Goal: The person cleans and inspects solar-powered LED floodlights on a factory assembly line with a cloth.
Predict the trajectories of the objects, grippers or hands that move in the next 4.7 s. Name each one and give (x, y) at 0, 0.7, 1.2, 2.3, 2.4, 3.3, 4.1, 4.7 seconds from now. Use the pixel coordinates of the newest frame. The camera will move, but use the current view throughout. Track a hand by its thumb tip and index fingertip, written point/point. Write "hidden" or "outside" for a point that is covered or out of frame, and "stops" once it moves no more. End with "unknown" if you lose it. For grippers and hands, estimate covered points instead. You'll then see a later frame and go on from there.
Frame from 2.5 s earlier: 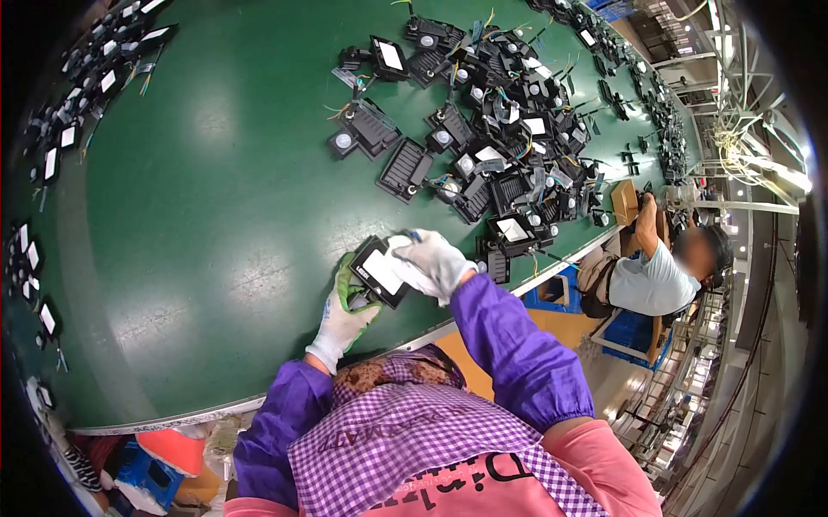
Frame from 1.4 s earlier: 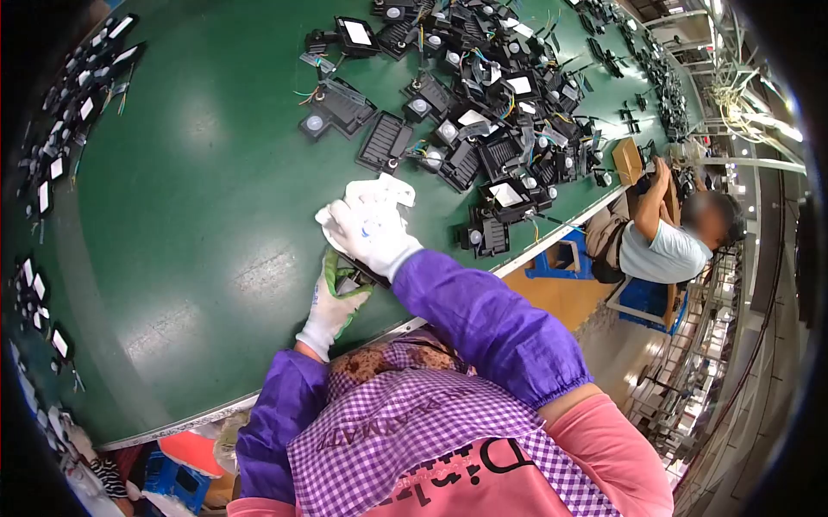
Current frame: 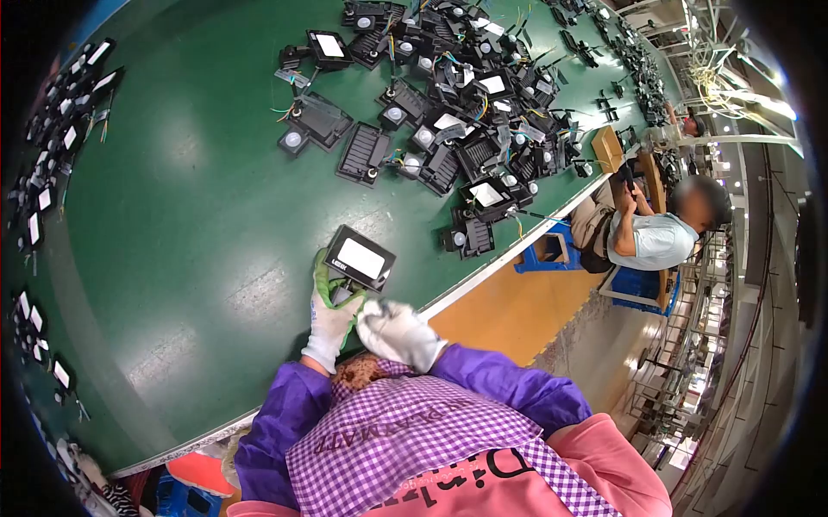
white cleaning cloth: (378, 331) (392, 250) (402, 270) (356, 225) (369, 226) (395, 249) (372, 222) (365, 224)
black LED floodlight with sensor: (358, 261) (359, 260) (170, 146) (142, 127) stops
black LED floodlight with sensor: (316, 123) (316, 123) (316, 123) (334, 251) (335, 251) (350, 264) (353, 274) (352, 276)
left hand: (364, 297)/(328, 253) (364, 297)/(328, 252) (218, 127)/(184, 99) (355, 332)/(356, 299) (345, 319)/(350, 291) (337, 293)/(303, 264) (361, 306)/(335, 272) (363, 300)/(336, 262)
right hand: (373, 312)/(373, 308) (390, 240)/(402, 241) (399, 260)/(409, 254) (348, 228)/(358, 214) (361, 225)/(371, 215) (383, 253)/(394, 241) (342, 236)/(350, 222) (338, 233)/(351, 223)

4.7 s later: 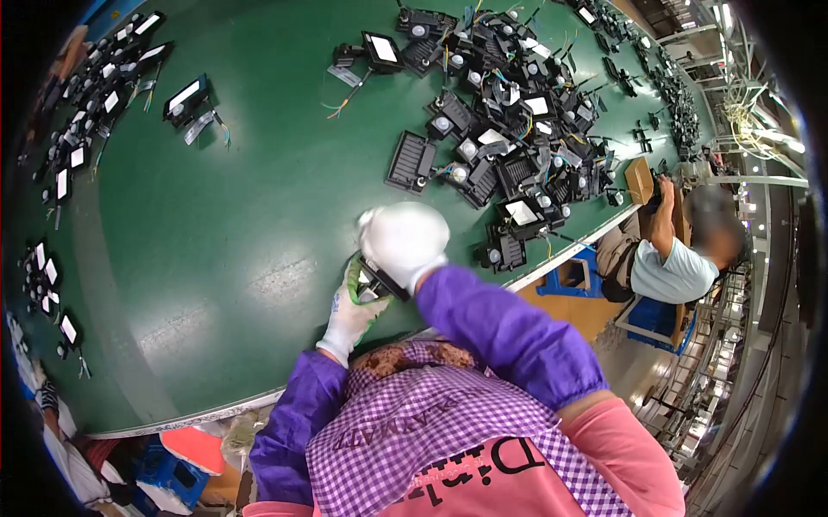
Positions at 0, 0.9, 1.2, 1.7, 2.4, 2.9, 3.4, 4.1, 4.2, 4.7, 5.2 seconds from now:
white cleaning cloth: (404, 226) (441, 255) (440, 266) (408, 219) (405, 202) (430, 213) (438, 245) (441, 242) (444, 243) (443, 313) (452, 272)
black LED floodlight with sensor: (383, 275) (386, 262) (385, 262) (385, 270) (382, 273) (387, 262) (386, 263) (224, 74) stops
black LED floodlight with sensor: (413, 162) (413, 162) (413, 162) (413, 162) (413, 162) (413, 162) (413, 162) (413, 162) (414, 158) (416, 201) (400, 227)
left hand: (392, 300)/(370, 260) (393, 304)/(363, 260) (393, 301)/(363, 259) (394, 304)/(365, 262) (391, 298)/(371, 262) (390, 299)/(365, 259) (392, 302)/(364, 254) (467, 167)/(457, 144) (473, 199)/(463, 175) (446, 247)/(455, 230) (385, 234)/(385, 223)
right hand: (376, 232)/(390, 224) (415, 264)/(430, 254) (416, 266)/(429, 256) (379, 232)/(389, 219) (371, 229)/(374, 217) (426, 216)/(437, 211) (412, 273)/(425, 262) (422, 255)/(434, 250) (421, 255)/(436, 248) (428, 315)/(432, 304) (457, 272)/(459, 262)

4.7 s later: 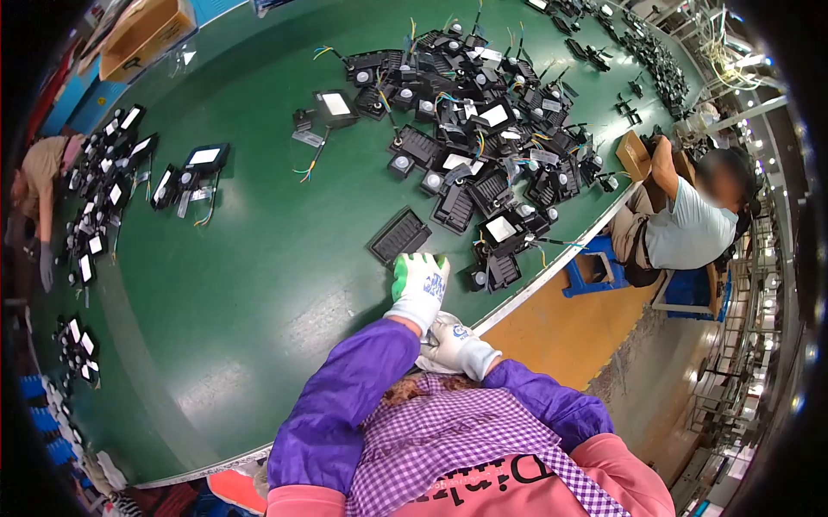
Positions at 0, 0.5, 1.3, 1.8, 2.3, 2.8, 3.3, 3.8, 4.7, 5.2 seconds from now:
white cleaning cloth: (437, 343) (440, 302) (408, 279) (426, 275) (431, 257) (411, 251) (364, 225) (363, 239) (375, 241) (367, 246)
black LED floodlight with sensor: (400, 239) (386, 269) (370, 275) (371, 285) (377, 285) (370, 284) (377, 291) (369, 298) (382, 285) (382, 283)
left hand: (431, 279)/(438, 261) (362, 280)/(362, 270) (361, 303)/(330, 289) (387, 322)/(380, 309) (385, 320)/(374, 303) (381, 317)/(354, 283) (382, 316)/(349, 278) stops
right hand: (421, 347)/(427, 335) (441, 302)/(447, 290) (389, 290)/(396, 274) (393, 298)/(403, 285) (400, 275)/(412, 272) (371, 276)/(380, 266) (342, 237)/(351, 236) (342, 265)/(345, 247) (357, 253)/(359, 239) (353, 245)/(361, 247)

